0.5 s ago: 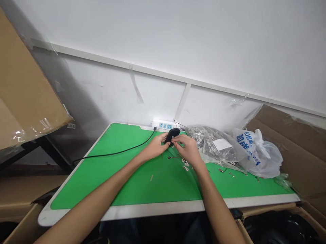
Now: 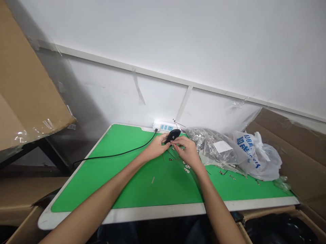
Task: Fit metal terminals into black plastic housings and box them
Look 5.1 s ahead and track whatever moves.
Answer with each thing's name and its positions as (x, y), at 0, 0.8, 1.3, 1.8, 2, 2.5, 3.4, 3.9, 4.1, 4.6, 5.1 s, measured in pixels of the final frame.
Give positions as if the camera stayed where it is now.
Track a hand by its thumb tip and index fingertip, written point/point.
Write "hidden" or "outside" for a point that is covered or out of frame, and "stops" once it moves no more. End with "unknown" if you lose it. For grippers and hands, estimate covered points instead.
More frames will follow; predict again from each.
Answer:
black plastic housing with thin wires: (173, 136) (172, 133) (173, 133) (165, 136) (163, 142) (164, 143) (164, 144) (164, 145) (166, 145) (166, 145) (168, 143)
small metal terminal: hidden hidden hidden (180, 132) (174, 138) (168, 144) (168, 143) (167, 145) (168, 145) (169, 146) hidden
left hand: (174, 145)/(177, 135) (174, 144)/(177, 133) (174, 144)/(176, 134) (167, 131)/(167, 130) (167, 132)/(167, 134) (164, 132)/(174, 131) (166, 134)/(175, 134) (167, 135)/(176, 137) (167, 135)/(176, 136) (167, 134)/(177, 133) (166, 130)/(175, 133)
right hand: (173, 143)/(170, 144) (174, 140)/(174, 141) (176, 141)/(172, 142) (181, 135)/(181, 135) (173, 139)/(173, 137) (170, 143)/(168, 144) (171, 144)/(169, 145) (170, 145)/(168, 146) (171, 145)/(168, 146) (172, 146)/(168, 146) (173, 145)/(168, 143)

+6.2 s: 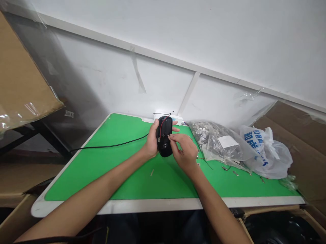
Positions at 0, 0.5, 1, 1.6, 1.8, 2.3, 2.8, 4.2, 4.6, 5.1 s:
black plastic housing with thin wires: (165, 136) (164, 135) (165, 137) (166, 137) (166, 136) (166, 137) (166, 136) (168, 137) (168, 138) (170, 142)
left hand: (157, 117)/(175, 123) (161, 116)/(177, 123) (162, 118)/(175, 124) (162, 120)/(174, 125) (161, 118)/(175, 124) (162, 119)/(174, 125) (162, 120)/(174, 125) (176, 148)/(171, 127) (178, 149)/(175, 128) (181, 156)/(177, 131)

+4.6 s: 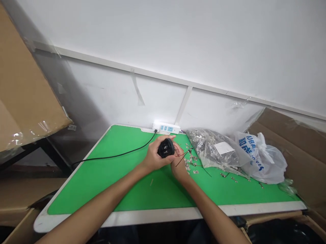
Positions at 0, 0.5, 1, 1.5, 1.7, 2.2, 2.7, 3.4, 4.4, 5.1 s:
left hand: (176, 157)/(172, 138) (179, 164)/(174, 141) (175, 166)/(173, 143) (172, 165)/(172, 142) (172, 165)/(173, 141) (175, 166)/(174, 145) (175, 167)/(173, 146) (171, 160)/(169, 140) (169, 141)/(168, 138) (169, 143)/(171, 131)
right hand: (169, 146)/(165, 150) (169, 150)/(162, 147) (169, 147)/(162, 151) (167, 147)/(163, 153) (169, 146)/(167, 152) (169, 147)/(169, 155) (168, 147)/(166, 155) (168, 146)/(164, 153) (177, 138)/(175, 140) (172, 144)/(172, 150)

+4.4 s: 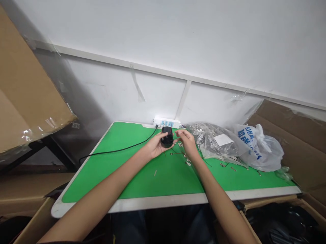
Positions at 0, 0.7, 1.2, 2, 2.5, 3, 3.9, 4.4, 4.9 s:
black plastic housing with thin wires: (167, 137) (171, 136) (169, 137) (168, 137) (168, 140) (171, 142) stops
left hand: (170, 134)/(169, 132) (170, 136)/(171, 125) (170, 139)/(170, 127) (166, 132)/(169, 131) (169, 137)/(170, 134) (170, 138)/(174, 136) (172, 142)/(172, 140) (171, 140)/(172, 139) (170, 139)/(173, 138)
right hand: (178, 131)/(176, 133) (173, 137)/(173, 142) (171, 139)/(171, 145) (174, 136)/(175, 138) (176, 137)/(172, 139) (173, 138)/(174, 139) (170, 140)/(171, 142) (171, 140)/(172, 141) (171, 139)/(171, 139)

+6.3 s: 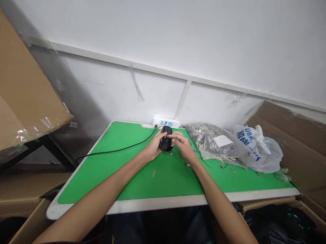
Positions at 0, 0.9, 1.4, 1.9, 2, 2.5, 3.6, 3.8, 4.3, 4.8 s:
black plastic housing with thin wires: (166, 139) (167, 137) (167, 134) (179, 152) (180, 154) (180, 152) (171, 140) (169, 136) (160, 134) (163, 139)
left hand: (169, 134)/(168, 132) (171, 135)/(169, 131) (174, 136)/(169, 128) (172, 153)/(184, 141) (171, 153)/(185, 141) (176, 155)/(184, 140) (174, 141)/(172, 130) (173, 139)/(169, 126) (163, 121)/(162, 126) (163, 129)/(163, 127)
right hand: (172, 139)/(167, 137) (192, 128)/(189, 124) (186, 135)/(183, 133) (179, 138)/(178, 134) (179, 139)/(178, 136) (180, 139)/(179, 139) (179, 137)/(178, 132) (179, 137)/(177, 134) (185, 135)/(183, 138) (178, 143)/(178, 145)

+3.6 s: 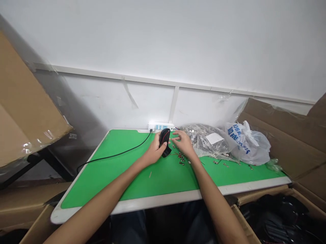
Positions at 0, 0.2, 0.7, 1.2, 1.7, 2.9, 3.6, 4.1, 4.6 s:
black plastic housing with thin wires: (165, 142) (163, 138) (154, 137) (158, 142) (160, 151) (161, 158) (162, 156) (161, 155) (157, 154)
left hand: (167, 142)/(165, 132) (166, 141)/(163, 130) (155, 125)/(156, 130) (157, 133)/(157, 131) (162, 137)/(162, 140) (164, 135)/(161, 145) (166, 139)/(161, 146) (166, 138)/(162, 145) (163, 137)/(159, 144)
right hand: (173, 139)/(172, 134) (173, 139)/(172, 136) (179, 136)/(177, 139) (173, 144)/(174, 146) (173, 136)/(171, 132) (165, 142)/(166, 142) (165, 141)/(165, 142) (167, 138)/(169, 144) (166, 147)/(162, 141)

